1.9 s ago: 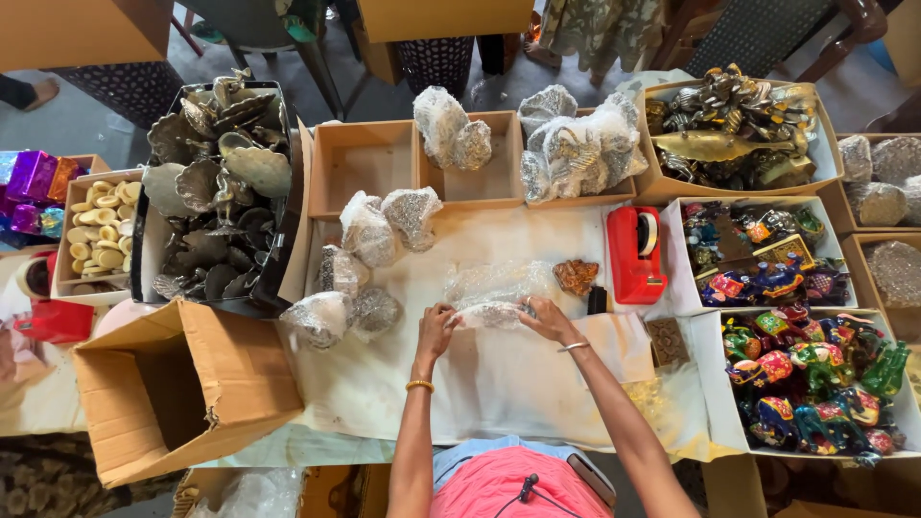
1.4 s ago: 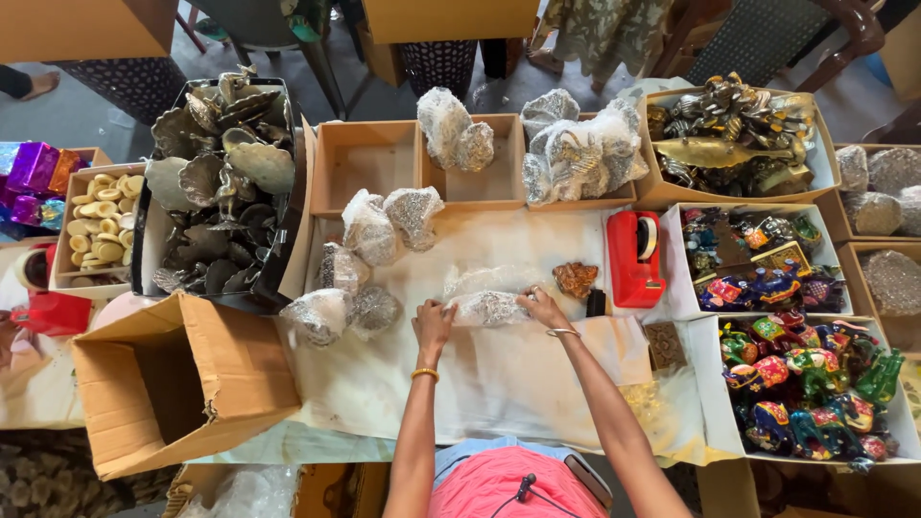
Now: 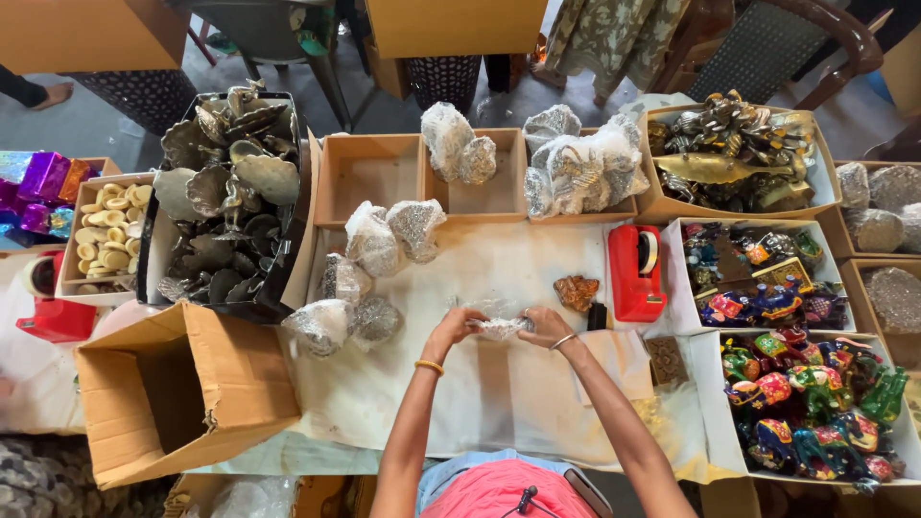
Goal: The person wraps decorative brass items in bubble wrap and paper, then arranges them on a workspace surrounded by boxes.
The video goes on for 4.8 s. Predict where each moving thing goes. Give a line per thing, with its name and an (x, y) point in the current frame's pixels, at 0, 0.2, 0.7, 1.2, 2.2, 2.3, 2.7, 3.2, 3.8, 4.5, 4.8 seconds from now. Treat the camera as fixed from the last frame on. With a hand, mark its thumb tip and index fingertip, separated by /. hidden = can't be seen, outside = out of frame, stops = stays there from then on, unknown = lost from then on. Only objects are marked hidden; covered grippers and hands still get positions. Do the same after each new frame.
bubble-wrapped brass ornament: (499, 322) (499, 319) (502, 312) (483, 308) (495, 335) (494, 332) (492, 338) (508, 321) stops
left hand: (481, 331)/(490, 316) (482, 319)/(481, 309) (484, 301)/(474, 304) (433, 298)/(423, 288) (497, 333)/(500, 334) (497, 332)/(498, 333) (491, 336)/(489, 329) (492, 326)/(497, 321) stops
right hand: (519, 332)/(519, 319) (519, 329)/(520, 317) (520, 317)/(531, 299) (513, 334)/(511, 297) (512, 361)/(504, 361) (506, 364)/(500, 358) (517, 366)/(525, 340) (618, 298)/(631, 283) (646, 260)/(646, 268) (651, 287)/(650, 293) (649, 304)/(658, 307)

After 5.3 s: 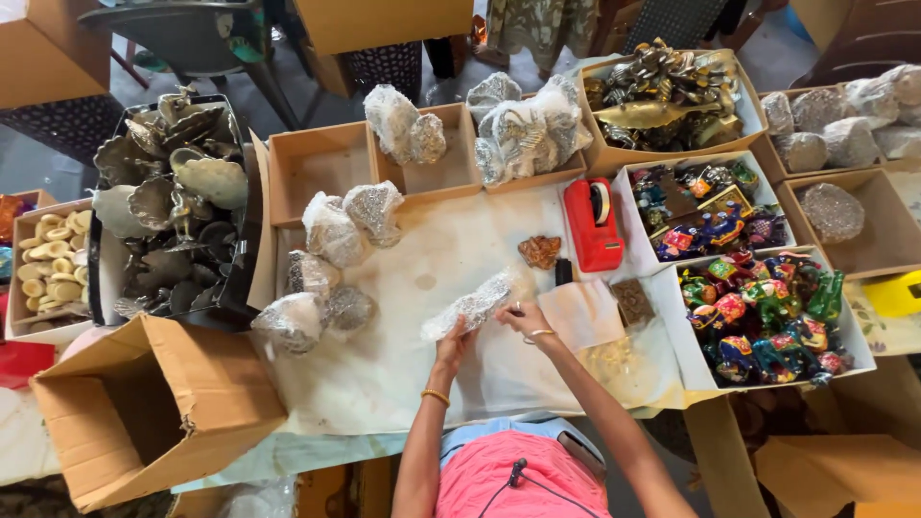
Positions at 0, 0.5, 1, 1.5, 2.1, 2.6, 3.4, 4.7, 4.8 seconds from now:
bubble-wrapped brass ornament: (472, 307) (476, 306) (470, 301) (472, 305) (472, 304) (481, 312) (515, 304) (455, 285) (458, 289)
left hand: (462, 313)/(468, 309) (461, 312)/(464, 309) (450, 312)/(456, 308) (449, 314)/(455, 312) (452, 314)/(460, 312) (467, 319)/(471, 315) (499, 316)/(490, 295) (453, 294)/(453, 279) (453, 298)/(452, 279)
right hand: (499, 311)/(497, 312) (490, 310)/(496, 317) (495, 318)/(506, 327) (476, 314)/(497, 321) (483, 310)/(503, 308) (509, 294)/(500, 301) (506, 323)/(508, 309) (467, 296)/(471, 283) (478, 291)/(468, 281)

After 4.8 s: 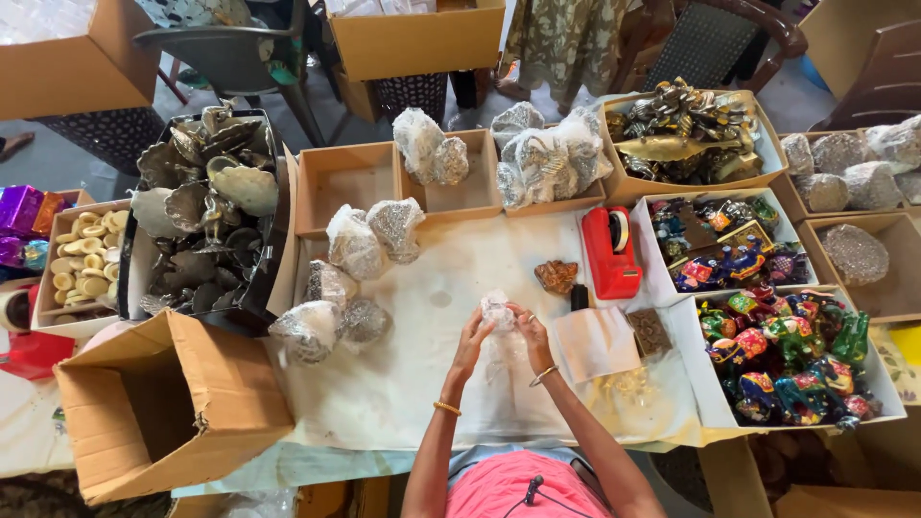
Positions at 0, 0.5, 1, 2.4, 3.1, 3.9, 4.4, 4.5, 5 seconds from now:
bubble-wrapped brass ornament: (498, 312) (499, 314) (500, 314) (504, 305) (519, 317) (512, 326) (508, 329) (507, 328) (501, 316)
left hand: (492, 321)/(491, 302) (495, 327)/(493, 300) (494, 324)/(499, 310) (508, 311)/(495, 286) (522, 320)/(506, 291) (504, 320)/(487, 295) stops
right hand: (519, 315)/(509, 305) (512, 321)/(513, 296) (514, 318)/(507, 309) (511, 311)/(520, 299) (632, 258)/(637, 258) (637, 274)/(636, 280) (631, 280)/(637, 281) (634, 284)/(639, 285) (524, 318)/(522, 320)

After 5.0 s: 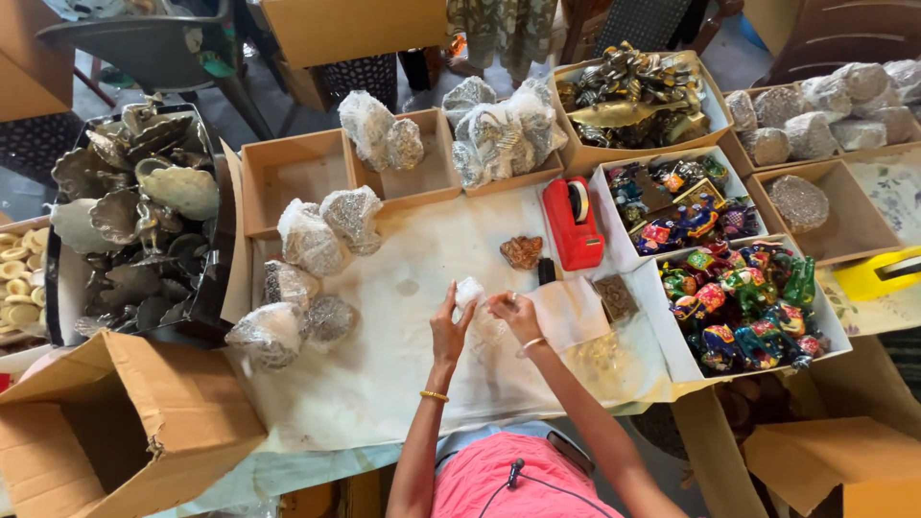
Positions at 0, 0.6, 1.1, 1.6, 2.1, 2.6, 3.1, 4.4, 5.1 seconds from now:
left hand: (474, 304)/(452, 279) (484, 308)/(463, 284) (484, 307)/(463, 284) (479, 308)/(460, 287) (477, 308)/(460, 284) (495, 332)/(477, 292) (470, 309)/(452, 289) (483, 316)/(460, 290) (476, 303)/(470, 291)
right hand: (494, 300)/(494, 301) (479, 293)/(484, 299) (483, 300)/(490, 306) (481, 300)/(494, 299) (474, 302)/(490, 291) (476, 315)/(485, 300) (475, 322)/(491, 301) (474, 279)/(481, 281) (487, 308)/(490, 286)

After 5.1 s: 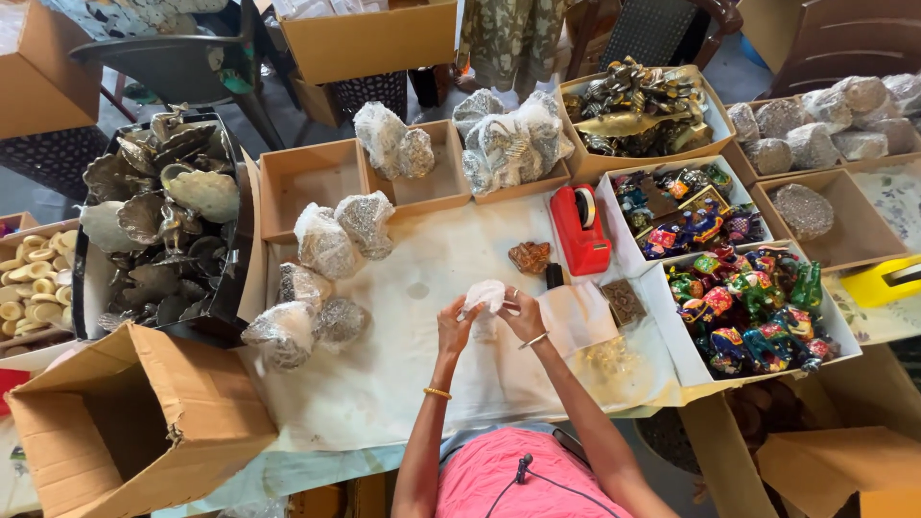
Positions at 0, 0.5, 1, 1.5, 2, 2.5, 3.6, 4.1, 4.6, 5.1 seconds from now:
bubble-wrapped brass ornament: (485, 299) (485, 317) (485, 312) (491, 311) (491, 315) (486, 312) (469, 307) stops
right hand: (492, 310)/(494, 288) (492, 310)/(494, 298) (492, 317)/(494, 300) (493, 312)/(498, 284) (493, 313)/(494, 307) (502, 313)/(488, 307) (537, 293)/(543, 284) (598, 244)/(597, 251) (601, 258)/(603, 266) (599, 270)/(607, 273)

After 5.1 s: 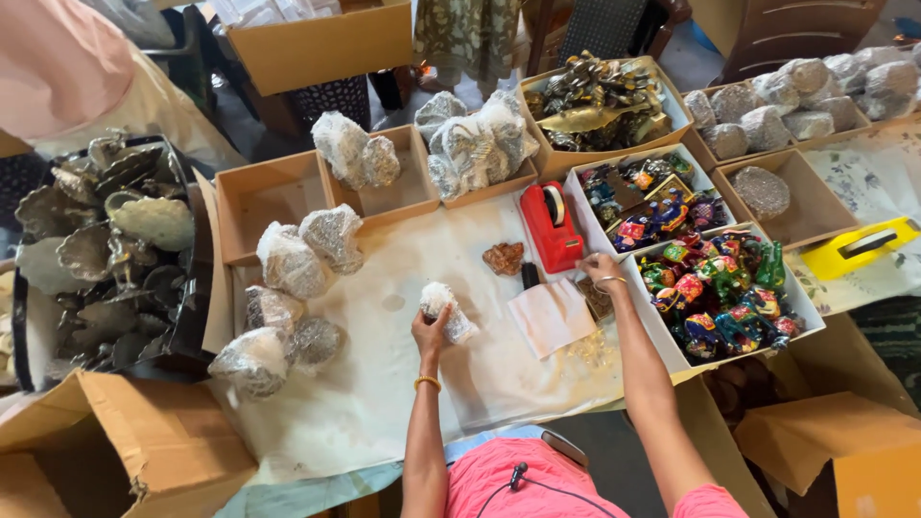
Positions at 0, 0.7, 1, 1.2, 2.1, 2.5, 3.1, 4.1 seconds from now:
bubble-wrapped brass ornament: (448, 312) (445, 309) (445, 310) (446, 308) (449, 313) (448, 314) (472, 301) (375, 318)
left hand: (448, 304)/(440, 300) (450, 306)/(443, 300) (453, 310)/(444, 300) (456, 313)/(445, 297) (441, 315)/(431, 292) (439, 317)/(434, 294) (449, 307)/(440, 287) (385, 309)/(367, 310)
right hand: (574, 258)/(582, 261) (447, 299)/(452, 305) (448, 303)/(455, 310) (448, 304)/(460, 313) (460, 322)/(474, 330) (459, 323)/(463, 310) (470, 316)/(477, 321) (476, 330)/(475, 327)

